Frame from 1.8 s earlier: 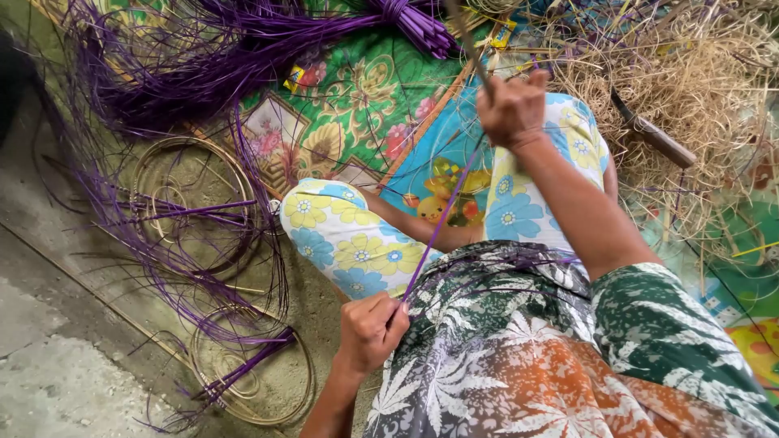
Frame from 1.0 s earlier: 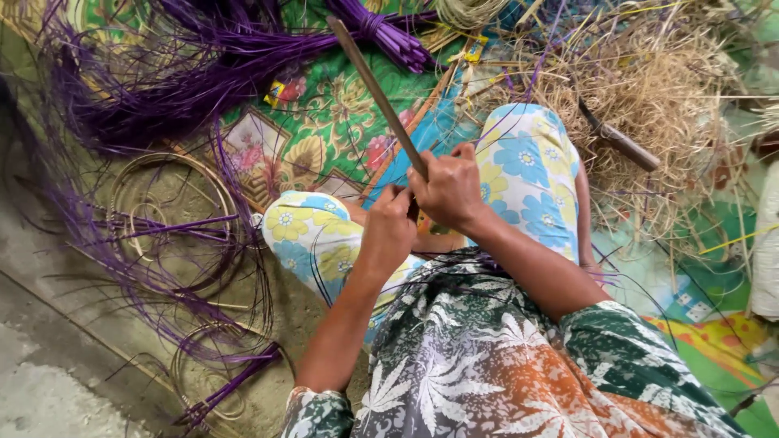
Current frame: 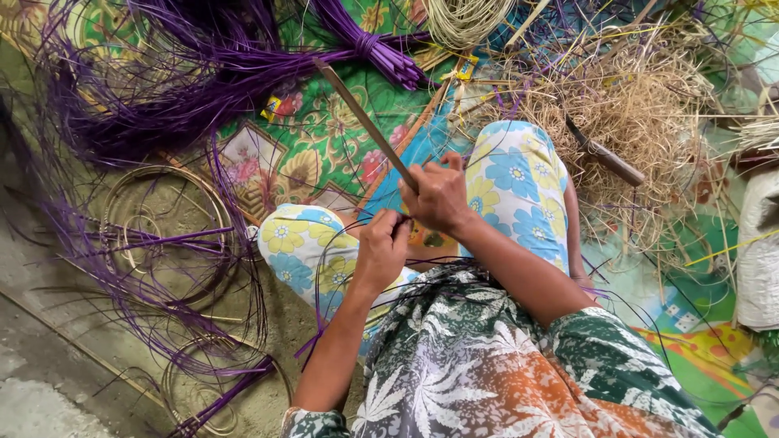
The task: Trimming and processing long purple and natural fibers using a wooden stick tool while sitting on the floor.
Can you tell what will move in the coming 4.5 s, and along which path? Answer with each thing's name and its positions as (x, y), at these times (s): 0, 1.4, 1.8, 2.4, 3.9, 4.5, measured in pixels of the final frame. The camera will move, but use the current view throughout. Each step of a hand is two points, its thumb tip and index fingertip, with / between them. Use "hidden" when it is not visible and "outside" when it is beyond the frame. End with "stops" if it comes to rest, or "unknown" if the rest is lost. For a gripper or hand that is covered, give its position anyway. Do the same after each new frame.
flat wooden stick: (368, 127) (337, 134) (317, 159) (397, 84) (421, 78) (520, 49)
small bunch of thin purple fibers: (408, 219) (375, 230) (383, 234) (403, 228) (404, 256) (404, 265)
left hand: (408, 219)/(408, 228) (379, 228)/(383, 234) (383, 236)/(387, 239) (396, 245)/(397, 252) (373, 254)/(377, 259) (351, 289)/(355, 293)
right hand: (402, 177)/(414, 190) (368, 217)/(377, 217) (365, 221)/(384, 220) (414, 140)/(425, 145) (408, 135)/(421, 147) (506, 74)/(504, 88)

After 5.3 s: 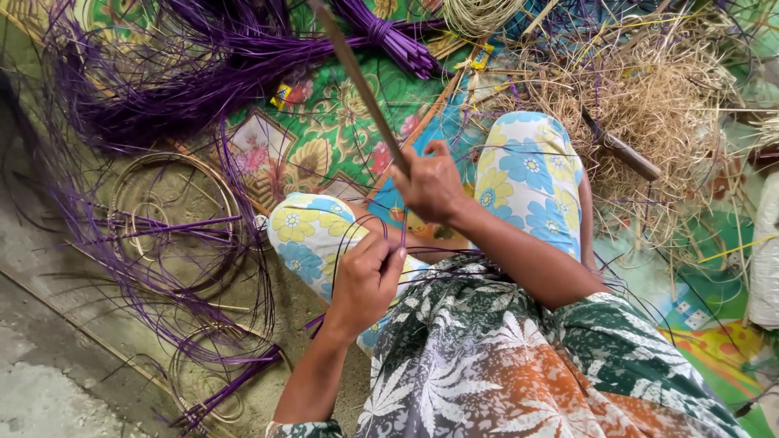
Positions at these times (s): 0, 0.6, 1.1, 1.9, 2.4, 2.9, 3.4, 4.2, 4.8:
flat wooden stick: (362, 88) (533, 51) (470, 79) (417, 81) (551, 50) (460, 72) (417, 79) (526, 60) (391, 127)
small bunch of thin purple fibers: (404, 231) (454, 265) (448, 250) (434, 205) (443, 215) (423, 214) (420, 217) (411, 239) (416, 224)
left hand: (402, 246)/(398, 265) (374, 304)/(375, 316) (435, 184)/(446, 164) (428, 201)/(425, 210) (402, 260)/(401, 263) (409, 227)/(405, 235) (415, 230)/(411, 240) (371, 222)/(374, 225) (398, 209)/(400, 215)
right hand: (387, 171)/(402, 166) (525, 87)/(526, 94) (455, 153)/(466, 146) (429, 151)/(442, 158) (540, 83)/(539, 96) (458, 153)/(446, 163) (429, 156)/(441, 161) (499, 114)/(500, 102) (397, 178)/(411, 183)

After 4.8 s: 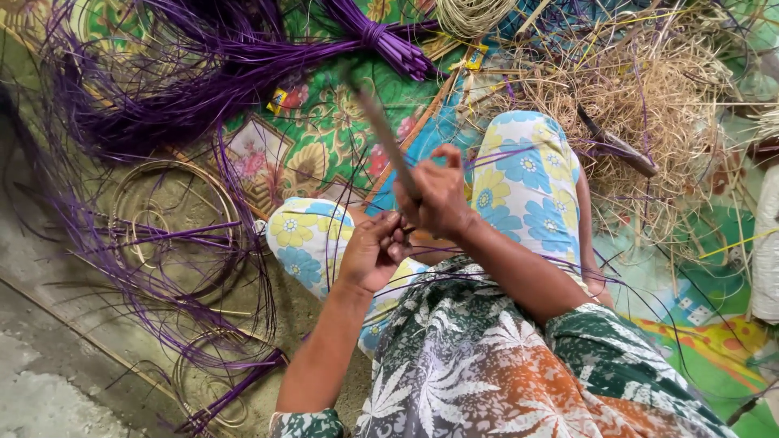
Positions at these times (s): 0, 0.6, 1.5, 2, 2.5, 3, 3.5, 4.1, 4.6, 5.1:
flat wooden stick: (383, 134) (600, 41) (427, 77) (563, 60) (443, 96) (441, 78) (514, 65) (641, 64) (704, 67) (404, 103)
small bunch of thin purple fibers: (411, 229) (417, 237) (423, 229) (454, 257) (453, 214) (454, 210) (463, 212) (446, 249) (443, 261) (413, 223)
left hand: (394, 214)/(396, 220) (370, 270)/(370, 275) (415, 251)/(410, 263) (278, 199)/(280, 212) (447, 199)/(451, 208) (450, 203)/(446, 214) (433, 247)/(433, 251) (360, 288)/(362, 291) (315, 299)/(317, 299) (408, 224)/(406, 228)
right hand: (392, 183)/(406, 188) (574, 64)/(565, 86) (433, 155)/(447, 162) (546, 107)/(551, 112) (458, 166)/(468, 164) (457, 153)/(467, 158) (508, 117)/(522, 117) (627, 89)/(626, 106) (685, 85)/(684, 95) (412, 191)/(405, 199)

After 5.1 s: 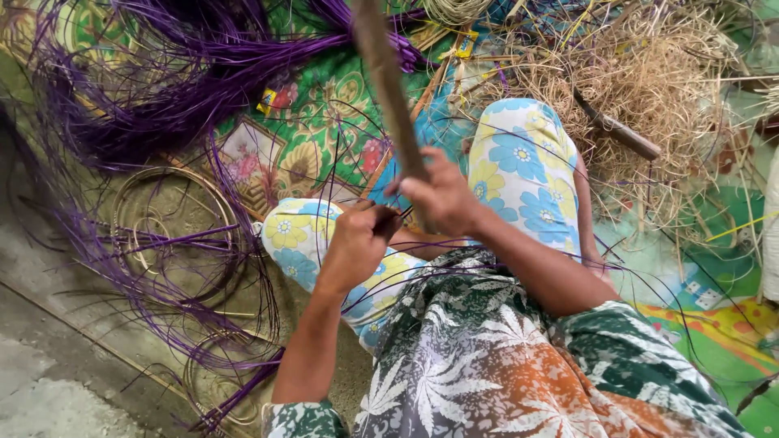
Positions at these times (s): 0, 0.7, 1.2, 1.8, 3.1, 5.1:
flat wooden stick: (389, 97) (505, 51) (723, 59) (390, 243) (496, 69) (581, 34)
small bunch of thin purple fibers: (404, 219) (420, 225) (439, 259) (422, 270) (452, 200) hidden
left hand: (401, 221)/(400, 225) (377, 262)/(376, 271) (184, 278)/(182, 264) (363, 337)/(338, 322) (432, 248)/(429, 258) unknown
right hand: (403, 186)/(398, 195) (488, 93)/(502, 94) (698, 72)/(708, 77) (434, 268)/(425, 266) (470, 146)/(471, 162) (572, 77)/(571, 81)

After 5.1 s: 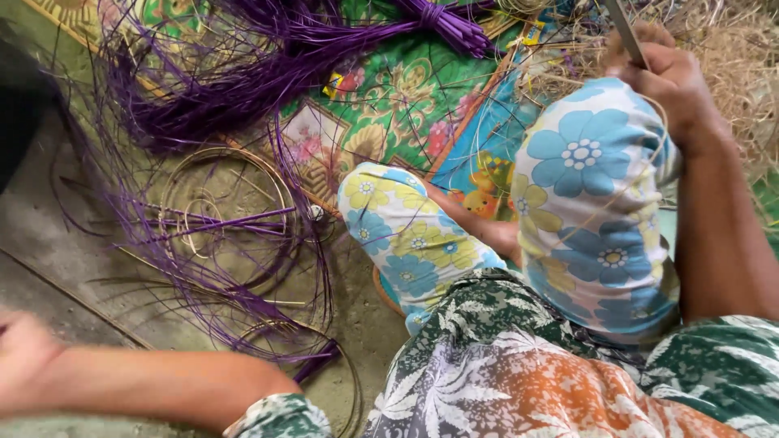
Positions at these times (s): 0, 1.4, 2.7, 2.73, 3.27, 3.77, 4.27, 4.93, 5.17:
flat wooden stick: (626, 30) outside (249, 172) (251, 176) (351, 266) (442, 190) outside (564, 62) (565, 58)
small bunch of thin purple fibers: hidden (301, 165) (233, 168) (235, 164) (260, 267) (264, 335) outside outside outside
right hand: (615, 74)/(614, 78) (539, 54)/(541, 70) (337, 201)/(324, 183) (341, 204)/(330, 187) (425, 207)/(413, 208) (508, 137)/(494, 144) outside (543, 114)/(524, 117) (541, 114)/(520, 119)

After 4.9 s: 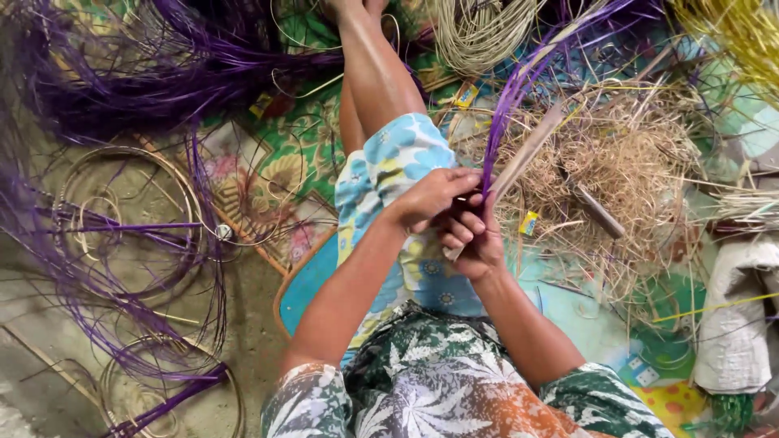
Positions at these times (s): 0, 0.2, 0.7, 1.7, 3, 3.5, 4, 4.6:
flat wooden stick: (521, 158) (522, 155) (585, 182) (458, 92) (479, 81) (521, 74) (586, 75) (433, 101)
small bunch of thin purple fibers: (511, 97) (507, 97) (494, 94) (508, 156) (521, 134) (477, 190) (485, 213) (518, 168)
left hand: (473, 180)/(485, 179) (483, 174)/(483, 178) (443, 162)/(445, 175) (429, 207)/(426, 208) (445, 216)/(436, 235) (437, 281)/(429, 301) (354, 359)/(336, 384) (432, 215)/(429, 214)
right hand: (495, 196)/(481, 197) (494, 195)/(477, 198) (557, 196)/(532, 196) (457, 169)/(456, 174) (456, 135)/(468, 156) (499, 118)/(496, 131) (556, 111)/(553, 122) (429, 182)/(449, 192)

